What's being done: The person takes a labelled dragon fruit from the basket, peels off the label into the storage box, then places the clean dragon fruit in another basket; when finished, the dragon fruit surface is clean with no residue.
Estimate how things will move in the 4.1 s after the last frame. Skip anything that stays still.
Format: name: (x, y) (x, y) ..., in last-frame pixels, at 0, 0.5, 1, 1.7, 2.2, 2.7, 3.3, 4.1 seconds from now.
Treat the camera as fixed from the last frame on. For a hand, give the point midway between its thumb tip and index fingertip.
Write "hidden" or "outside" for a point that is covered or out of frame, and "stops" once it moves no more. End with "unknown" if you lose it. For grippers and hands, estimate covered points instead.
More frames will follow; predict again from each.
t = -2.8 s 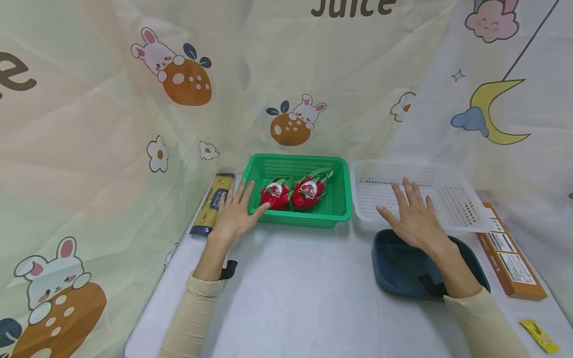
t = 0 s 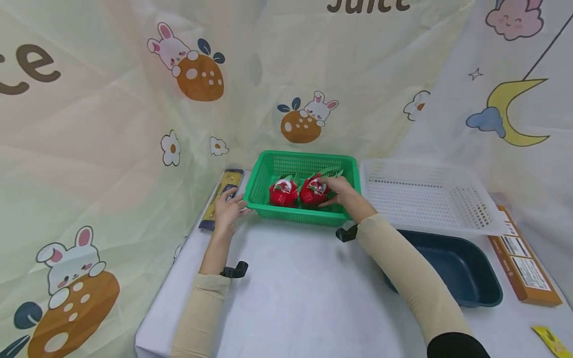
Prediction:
red dragon fruit: (314, 192) (315, 192) (319, 186) (325, 184) (326, 199) (326, 224) (319, 257) (319, 273)
red and white fruit label: (318, 186) (319, 186) (323, 183) (330, 182) (333, 198) (334, 224) (327, 257) (327, 276)
right hand: (327, 180) (330, 181) (334, 176) (342, 173) (344, 184) (344, 207) (333, 240) (330, 258)

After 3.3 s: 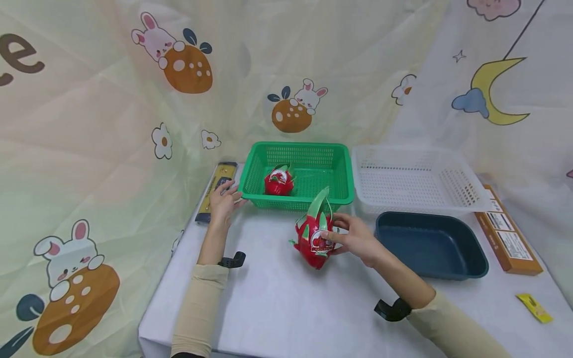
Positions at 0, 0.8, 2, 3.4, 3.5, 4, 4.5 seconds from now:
red dragon fruit: (314, 242) (315, 258) (316, 254) (321, 244) (322, 245) stops
red and white fruit label: (322, 242) (322, 260) (322, 250) (329, 235) (329, 236) (329, 239) (330, 242)
left hand: (237, 188) (238, 187) (246, 197) (313, 211) (314, 212) (317, 218) (316, 218)
right hand: (327, 226) (325, 243) (331, 236) (340, 225) (341, 225) (339, 229) (338, 233)

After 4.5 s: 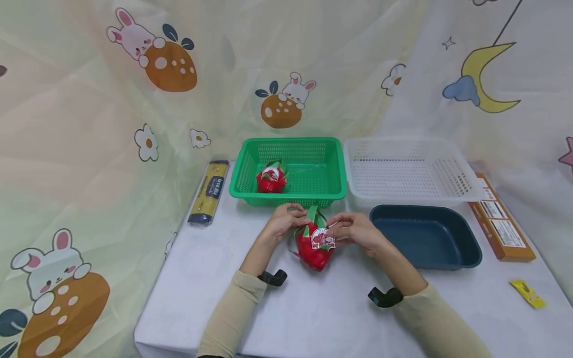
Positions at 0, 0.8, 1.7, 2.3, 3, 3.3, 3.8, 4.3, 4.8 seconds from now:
red and white fruit label: (323, 239) (326, 239) (372, 217) (391, 212) (389, 233) stops
right hand: (331, 230) (337, 226) (381, 207) (401, 203) (398, 219) (396, 223) (398, 224) (391, 213) (358, 220)

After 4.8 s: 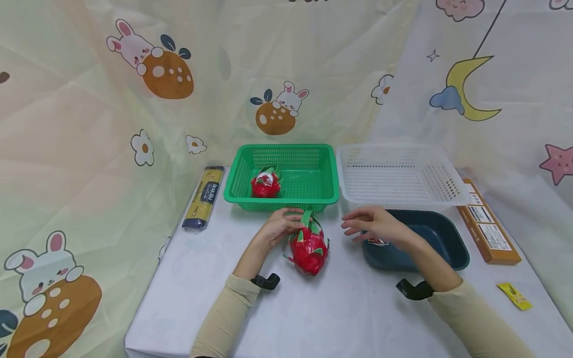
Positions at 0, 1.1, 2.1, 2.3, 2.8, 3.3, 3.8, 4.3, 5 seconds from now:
red dragon fruit: (309, 249) (310, 253) (356, 235) (367, 218) (377, 189) (375, 176) (371, 177) (365, 180) (363, 183)
left hand: (305, 218) (307, 217) (323, 212) (331, 212) (342, 208) (352, 200) (353, 198) (352, 199) (348, 211)
right hand: (349, 224) (320, 238) (372, 219) (385, 200) (393, 173) (390, 161) (379, 167) (376, 170) (383, 159)

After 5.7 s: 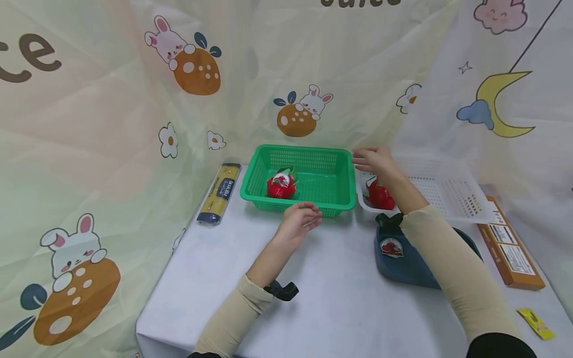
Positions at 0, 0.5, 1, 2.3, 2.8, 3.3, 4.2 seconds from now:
red dragon fruit: (281, 185) (281, 185) (281, 185) (286, 184) (291, 178) (295, 177) (316, 218)
red and white fruit label: (282, 179) (282, 179) (282, 179) (286, 178) (292, 171) (297, 169) (320, 216)
left hand: (317, 208) (269, 195) (244, 195) stops
right hand: (358, 149) (316, 167) (301, 176) (299, 180) (306, 171) (311, 169) (334, 208)

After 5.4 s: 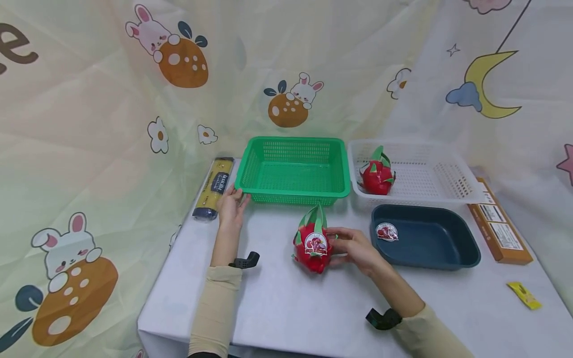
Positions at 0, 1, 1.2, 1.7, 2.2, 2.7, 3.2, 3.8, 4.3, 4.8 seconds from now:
red and white fruit label: (316, 245) (313, 233) (313, 233) (313, 233) (314, 237) (314, 236) (316, 238) (316, 238) (316, 237) (331, 227)
left hand: (239, 186) (245, 190) (258, 198) (297, 208) (308, 213) stops
right hand: (330, 236) (336, 225) (338, 219) (329, 217) (325, 226) (324, 230) (325, 232) (325, 232) (326, 232) (341, 221)

